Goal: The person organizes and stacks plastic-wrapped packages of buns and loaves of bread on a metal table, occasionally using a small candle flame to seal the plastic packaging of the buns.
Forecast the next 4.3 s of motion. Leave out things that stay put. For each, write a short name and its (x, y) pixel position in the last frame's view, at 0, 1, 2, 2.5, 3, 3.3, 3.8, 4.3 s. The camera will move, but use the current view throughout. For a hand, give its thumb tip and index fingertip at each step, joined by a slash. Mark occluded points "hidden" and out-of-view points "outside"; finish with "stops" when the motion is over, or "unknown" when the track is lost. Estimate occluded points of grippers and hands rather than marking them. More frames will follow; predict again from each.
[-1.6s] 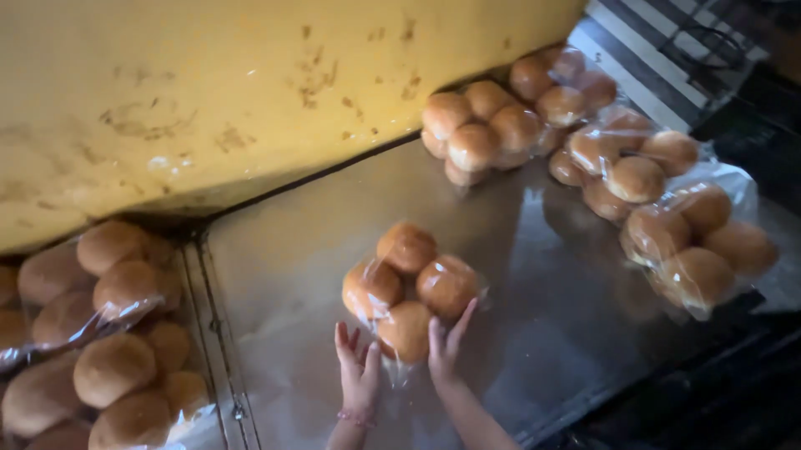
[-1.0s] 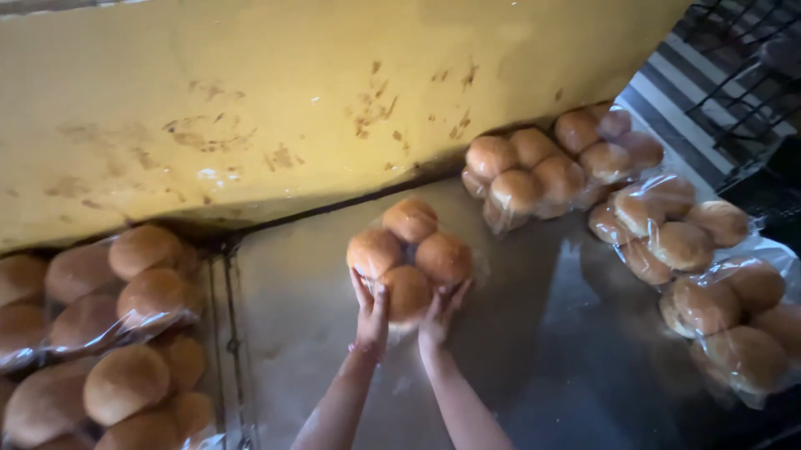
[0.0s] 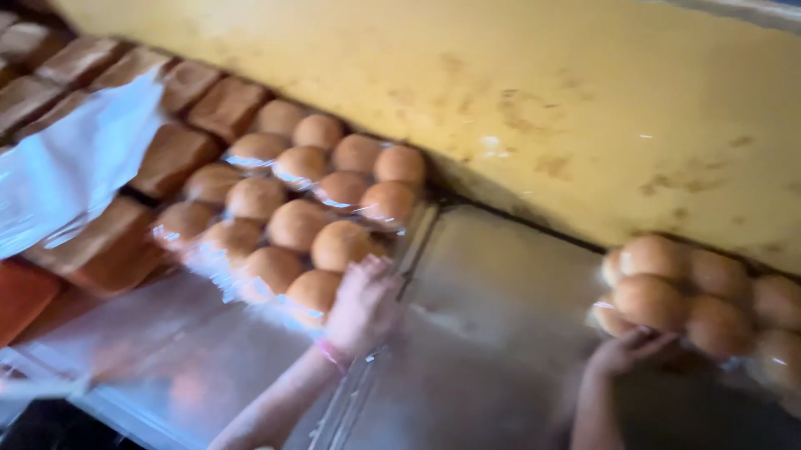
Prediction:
plastic-wrapped pack of buns: (308, 259) (375, 292) outside outside outside stops
plastic-wrapped pack of darker buns: (372, 180) (372, 180) (372, 180) (372, 180) (372, 180) (372, 180) (358, 183) (362, 213)
left hand: (393, 310)/(396, 278) (361, 268)/(358, 243) (579, 447)/(579, 393) (486, 446)/(504, 408) (462, 388)/(463, 350) (358, 260)/(349, 254) (352, 217)/(357, 229) (364, 255)/(368, 266)
right hand: (648, 324)/(683, 328) (472, 353)/(476, 337) outside outside outside outside/(542, 445) outside outside/(531, 448)

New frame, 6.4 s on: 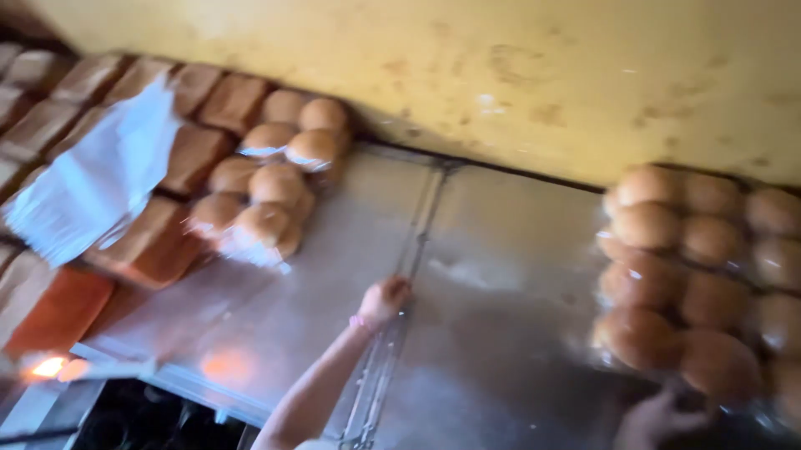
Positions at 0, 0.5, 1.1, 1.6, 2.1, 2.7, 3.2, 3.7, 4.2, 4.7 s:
plastic-wrapped pack of buns: (250, 207) (248, 203) (256, 217) (364, 304) (449, 351) (465, 360) (587, 435) outside outside outside
left hand: (406, 288)/(406, 283) (265, 248)/(255, 255) (299, 262)/(294, 259) (426, 368)/(431, 366) outside (443, 347)/(426, 299) (582, 449)/(553, 385) outside/(689, 422) outside/(733, 437) (367, 250)/(367, 237)

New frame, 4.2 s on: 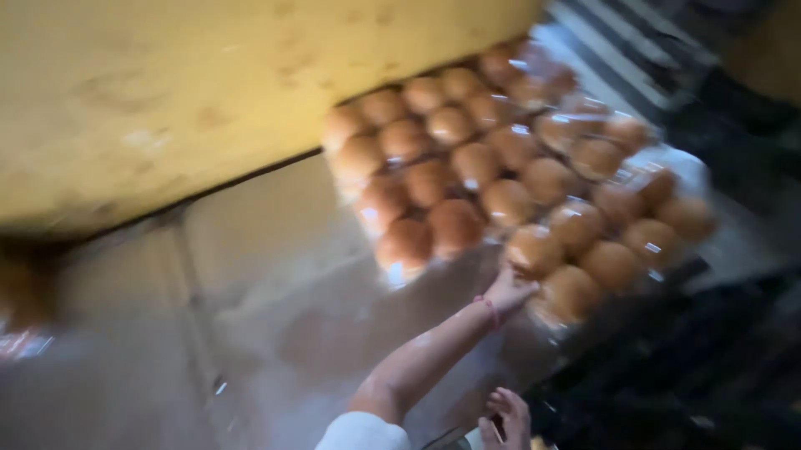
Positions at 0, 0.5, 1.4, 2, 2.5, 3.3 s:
plastic-wrapped pack of buns: (23, 306) (23, 306) (40, 309) (301, 353) (408, 363) (482, 328)
left hand: (530, 278)/(505, 252) (150, 348)/(139, 336) (113, 336)/(122, 335) (365, 387)/(370, 396) outside (465, 365)/(414, 328)
right hand: (484, 415)/(506, 388) (394, 396)/(396, 376) (390, 392)/(396, 375) (404, 396)/(405, 374) (470, 409)/(475, 379) (485, 410)/(527, 379)

